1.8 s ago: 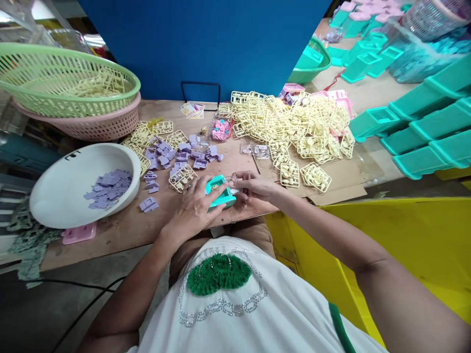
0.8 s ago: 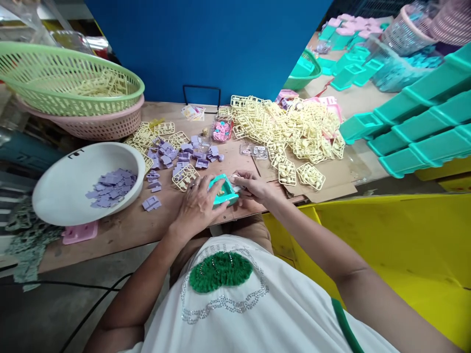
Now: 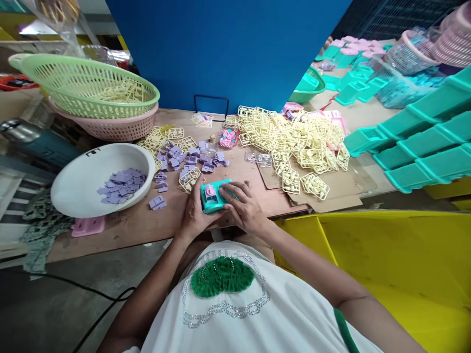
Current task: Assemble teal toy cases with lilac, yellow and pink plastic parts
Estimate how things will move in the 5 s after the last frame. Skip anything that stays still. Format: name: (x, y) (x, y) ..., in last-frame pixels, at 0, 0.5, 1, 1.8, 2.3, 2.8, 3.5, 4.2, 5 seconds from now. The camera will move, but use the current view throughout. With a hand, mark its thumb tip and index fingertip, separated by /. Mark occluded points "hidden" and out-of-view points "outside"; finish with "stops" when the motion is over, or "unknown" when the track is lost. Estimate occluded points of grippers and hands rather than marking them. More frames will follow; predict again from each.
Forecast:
yellow plastic parts frame: (189, 177) (189, 177) (189, 177) (170, 168) (216, 174) (225, 179) (180, 182) (177, 180) (179, 177)
yellow plastic parts frame: (291, 181) (291, 181) (291, 181) (291, 181) (312, 178) (255, 181) (199, 182) (198, 178) (213, 165)
left hand: (227, 208)/(203, 174) (228, 212)/(211, 184) (211, 201)/(196, 177) (180, 169)/(166, 168) (210, 172)/(215, 164) (227, 178)/(229, 176) (194, 184)/(188, 169) (191, 179)/(185, 168) (157, 168)/(173, 160)
right hand: (225, 206)/(215, 193) (235, 191)/(231, 176) (225, 208)/(231, 178) (279, 183)/(287, 173) (301, 170)/(295, 170) (268, 177)/(263, 177) (251, 122)/(251, 124) (218, 152)/(221, 158) (218, 160)/(229, 168)

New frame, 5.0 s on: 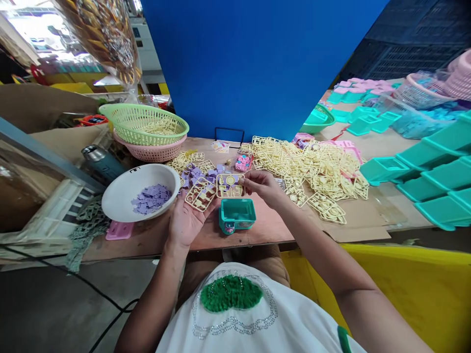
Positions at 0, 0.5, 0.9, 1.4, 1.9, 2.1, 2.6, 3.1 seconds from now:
yellow plastic parts frame: (200, 194) (211, 197) (221, 192) (214, 189) (213, 189) (219, 187) (226, 191) (226, 189)
yellow plastic parts frame: (230, 185) (228, 183) (224, 189) (217, 187) (216, 187) (222, 184) (228, 187) (228, 185)
left hand: (185, 185)/(197, 179) (211, 196)/(207, 191) (219, 194)/(216, 189) (215, 188)/(206, 177) (214, 189)/(206, 177) (221, 190)/(213, 178) (226, 196)/(216, 184) (225, 198)/(217, 185)
right hand: (235, 182)/(243, 189) (239, 187)/(236, 188) (233, 208)/(223, 208) (266, 160)/(264, 162) (269, 140)/(266, 150) (264, 149)/(261, 157) (235, 186)/(235, 183) (232, 202)/(227, 206)

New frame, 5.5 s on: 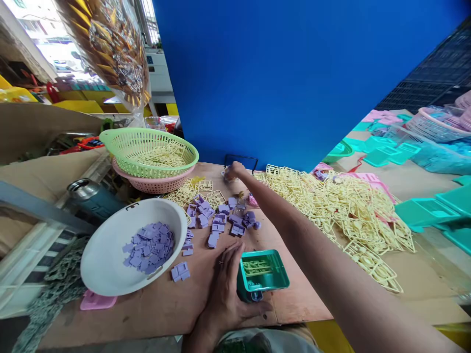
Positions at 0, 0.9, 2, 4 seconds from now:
small sticker sheet: (230, 175) (245, 162) hidden hidden
left hand: (271, 313)/(241, 246) (268, 309)/(245, 252) (256, 303)/(228, 257) (251, 295)/(231, 258)
right hand: (225, 168)/(229, 164) (246, 161)/(250, 169) (308, 212)/(305, 214) (320, 192)/(321, 190)

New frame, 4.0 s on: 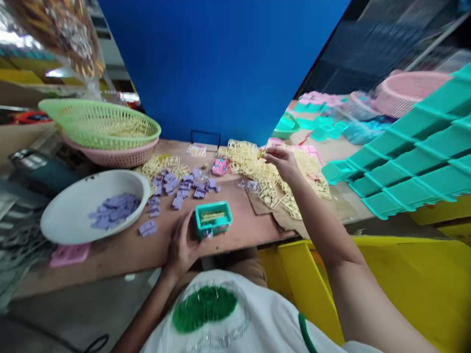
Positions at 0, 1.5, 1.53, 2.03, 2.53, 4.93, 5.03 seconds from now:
left hand: (206, 237)/(191, 212) (204, 212)/(211, 202) (204, 212)/(210, 202) (199, 218)/(199, 205) (211, 231)/(200, 204) (200, 235)/(190, 216) (201, 236)/(190, 216)
right hand: (259, 156)/(263, 156) (218, 213)/(218, 219) (218, 213)/(219, 220) (212, 214)/(214, 220) (214, 220)/(209, 222) (274, 160)/(279, 150) unknown

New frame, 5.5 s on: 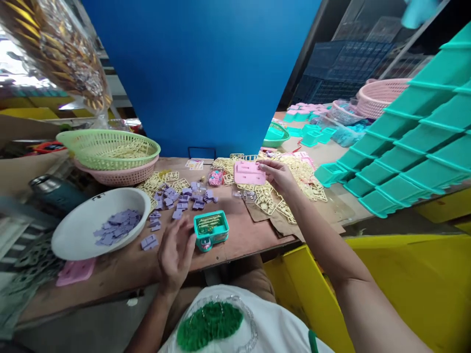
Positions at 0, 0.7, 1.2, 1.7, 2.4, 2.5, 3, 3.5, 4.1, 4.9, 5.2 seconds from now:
teal toy case: (211, 229) (211, 229) (210, 238) (213, 237) (215, 234) (214, 236) (208, 231) (212, 235) (362, 198) (351, 204) (351, 204)
pink plastic lid: (249, 173) (217, 211) (209, 223) (210, 223) (209, 222) (211, 223) (209, 215) (213, 218) (372, 191) (367, 197) (367, 197)
teal toy case: (330, 174) (330, 174) (330, 174) (330, 174) (330, 174) (330, 174) (330, 174) (330, 174) (330, 174) (332, 164) (265, 184)
left hand: (193, 233)/(186, 216) (195, 217)/(191, 202) (196, 227)/(197, 214) (194, 231)/(196, 216) (194, 222)/(199, 212) (194, 221)/(198, 211) (202, 243)/(193, 213) (210, 247)/(198, 213) (205, 247)/(194, 223) (205, 243)/(203, 228) (215, 239)/(204, 218)
right hand: (257, 165)/(257, 162) (212, 232)/(199, 202) (207, 242)/(195, 216) (205, 240)/(194, 218) (209, 216)/(207, 192) (209, 231)/(208, 197) (222, 263)/(211, 211) (225, 265)/(218, 219) (357, 196)/(384, 190) (331, 162)/(331, 164) (268, 184)/(270, 185)

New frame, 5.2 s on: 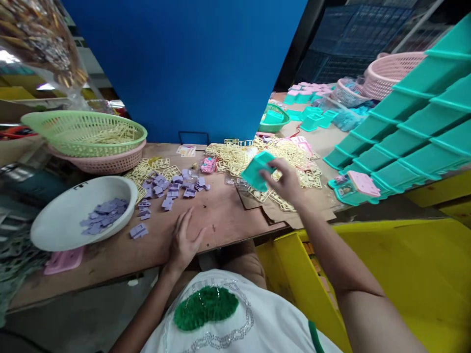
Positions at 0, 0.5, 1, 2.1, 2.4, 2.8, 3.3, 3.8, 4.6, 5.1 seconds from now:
teal toy case: (258, 171) (198, 218) (196, 215) (199, 229) (200, 226) (201, 222) stops
small lilac plastic piece: hidden hidden hidden hidden (102, 205) (117, 195) (168, 209) (183, 210) (195, 215) (193, 214)
left hand: (205, 227)/(194, 206) (194, 229)/(180, 203) (189, 225)/(178, 202) (191, 221)/(191, 206) (193, 224)/(191, 210) (160, 225)/(167, 215) (171, 211)/(172, 212) (183, 207)/(185, 204) (206, 229)/(188, 209) (207, 229)/(187, 211)
right hand: (260, 171)/(262, 172) (209, 210)/(203, 197) (208, 215)/(202, 199) unknown

